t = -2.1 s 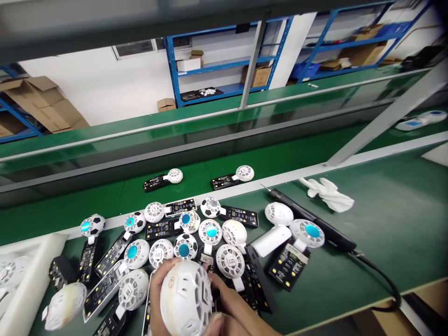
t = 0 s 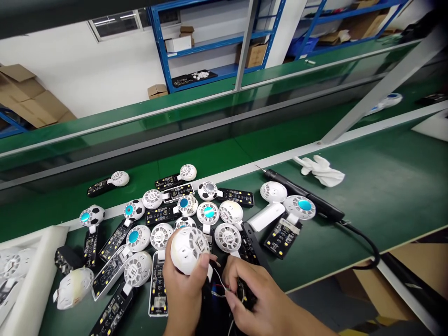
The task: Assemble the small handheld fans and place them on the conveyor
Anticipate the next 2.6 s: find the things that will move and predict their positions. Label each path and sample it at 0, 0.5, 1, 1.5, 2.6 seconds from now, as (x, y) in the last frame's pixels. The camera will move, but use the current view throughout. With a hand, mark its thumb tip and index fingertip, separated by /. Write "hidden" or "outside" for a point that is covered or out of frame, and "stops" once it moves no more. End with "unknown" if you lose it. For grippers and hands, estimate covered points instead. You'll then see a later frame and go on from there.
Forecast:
white ball fan with black handle: (197, 266) (203, 252) (206, 238) (200, 235) (195, 204)
left hand: (206, 247)/(187, 231) (203, 241)/(187, 224) (212, 272)/(192, 238) (187, 274)/(172, 248) (190, 253)/(161, 230)
right hand: (227, 296)/(231, 293) (212, 279)/(226, 276) (210, 257)/(219, 277) (197, 276)/(194, 280) (200, 244)/(188, 249)

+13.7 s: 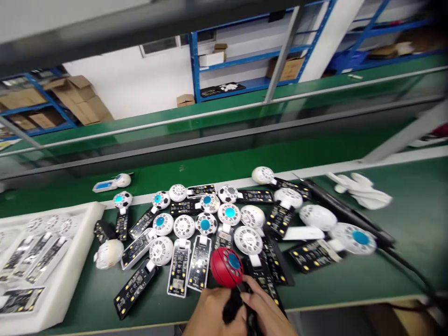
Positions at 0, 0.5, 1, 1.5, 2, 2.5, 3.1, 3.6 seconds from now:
red basketball fan: (230, 275) (233, 273) (231, 280) (239, 285) (249, 295) (244, 293) (248, 295) (247, 297)
left hand: (241, 309)/(242, 314) (232, 300)/(235, 290) (231, 308)/(235, 295) (239, 310)/(245, 307) (248, 330)/(246, 313) (237, 325)/(239, 317) (248, 328)/(247, 321) (247, 330)/(247, 319)

